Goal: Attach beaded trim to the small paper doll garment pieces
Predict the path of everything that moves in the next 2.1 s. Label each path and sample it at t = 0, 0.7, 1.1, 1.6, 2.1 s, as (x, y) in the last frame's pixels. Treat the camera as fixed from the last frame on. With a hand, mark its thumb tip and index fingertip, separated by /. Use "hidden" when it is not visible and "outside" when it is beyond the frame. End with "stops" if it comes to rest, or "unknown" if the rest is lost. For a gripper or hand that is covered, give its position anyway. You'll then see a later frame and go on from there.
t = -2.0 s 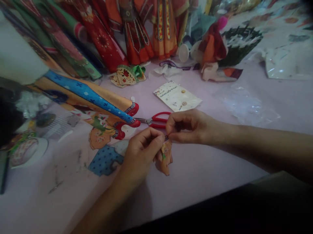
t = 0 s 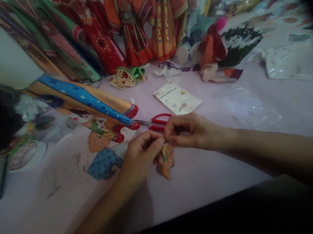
right hand: (170, 142)/(172, 141) (169, 141)/(172, 141) (169, 143)/(172, 143) (166, 134)/(168, 135) (169, 140)/(172, 141)

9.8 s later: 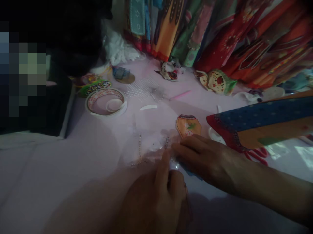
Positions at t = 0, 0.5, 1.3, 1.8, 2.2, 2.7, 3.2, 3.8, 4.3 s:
orange floral garment piece: (187, 205) (183, 206) (179, 205) (181, 201) (177, 200) (178, 204) (179, 208) stops
left hand: (167, 185)/(171, 187) (170, 187)/(174, 184) (164, 177)/(170, 169) (172, 174)/(175, 159) (167, 174)/(171, 153) (167, 176)/(171, 161) (167, 178)/(172, 164) (166, 181)/(171, 173) (165, 180)/(172, 177)
right hand: (188, 160)/(176, 161) (183, 155)/(180, 157) (198, 150)/(204, 154) (205, 154)/(202, 158) (207, 168)/(194, 165) (194, 162)/(180, 152) (205, 160)/(188, 150) (201, 159)/(184, 147) (204, 158)/(179, 150)

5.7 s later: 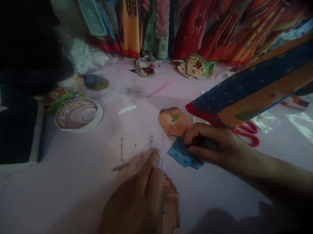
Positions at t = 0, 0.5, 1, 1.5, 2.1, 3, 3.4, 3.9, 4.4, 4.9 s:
orange floral garment piece: (171, 205) (173, 200) (172, 199) (171, 198) (171, 199) (171, 199) (170, 201) (170, 207) stops
left hand: (148, 189)/(157, 182) (158, 186)/(159, 187) (156, 187)/(157, 186) (157, 182)/(157, 187) (156, 187)/(159, 183) (156, 186)/(159, 185) (155, 186)/(159, 188) (149, 195)/(156, 194) (145, 193)/(158, 181) (143, 193)/(159, 181)
right hand: (188, 150)/(189, 149) (175, 154)/(162, 150) (178, 155)/(160, 145) (185, 160)/(162, 150) (184, 155)/(163, 146) (178, 152)/(166, 151) (173, 154)/(166, 155) (183, 156)/(176, 158) (183, 155)/(181, 154) (187, 146)/(187, 148)

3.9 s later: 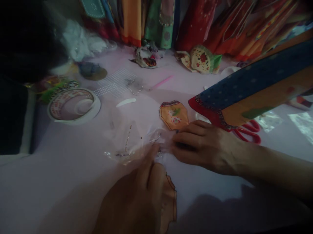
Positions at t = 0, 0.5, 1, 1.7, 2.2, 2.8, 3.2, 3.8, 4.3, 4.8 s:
orange floral garment piece: (168, 202) (167, 203) (167, 202) (168, 204) (167, 201) (166, 198) stops
clear plastic bag with beaded trim: (138, 142) (137, 143) (136, 145) (134, 145) (134, 150) (136, 148) (136, 152) stops
left hand: (147, 190)/(155, 189) (143, 187)/(157, 176) (142, 188)/(158, 176) (152, 178)/(160, 176) (150, 175)/(156, 168) (150, 175)/(158, 161) (149, 174)/(157, 155) (149, 173)/(156, 164) (150, 171)/(157, 157) (149, 172)/(157, 157)
right hand: (184, 152)/(176, 154) (184, 151)/(182, 150) (188, 142)/(188, 144) (171, 152)/(175, 151) (173, 143)/(179, 150) (175, 148)/(175, 150) (172, 147)/(173, 145) (173, 145)/(177, 148) (176, 140)/(170, 147) (174, 150)/(171, 150)

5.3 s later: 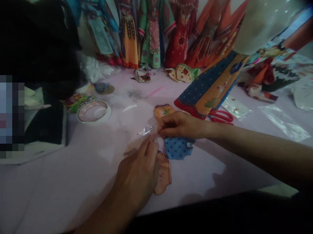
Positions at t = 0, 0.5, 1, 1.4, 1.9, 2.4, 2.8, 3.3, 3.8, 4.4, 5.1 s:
left hand: (151, 154)/(156, 147) (151, 154)/(156, 148) (155, 152)/(158, 155) (157, 151)/(161, 155) (157, 151)/(160, 155) (159, 153)/(164, 156) (157, 150)/(162, 152) (155, 150)/(160, 153) (154, 151)/(158, 156) stops
right hand: (161, 135)/(162, 136) (162, 131)/(153, 129) (161, 132)/(159, 134) (158, 138)/(157, 138) (160, 136)/(160, 135) (161, 137)/(160, 138) (156, 143)/(156, 144) (155, 143)/(155, 144) (161, 146)/(161, 146) (164, 148)/(165, 149) (164, 146)/(165, 150)

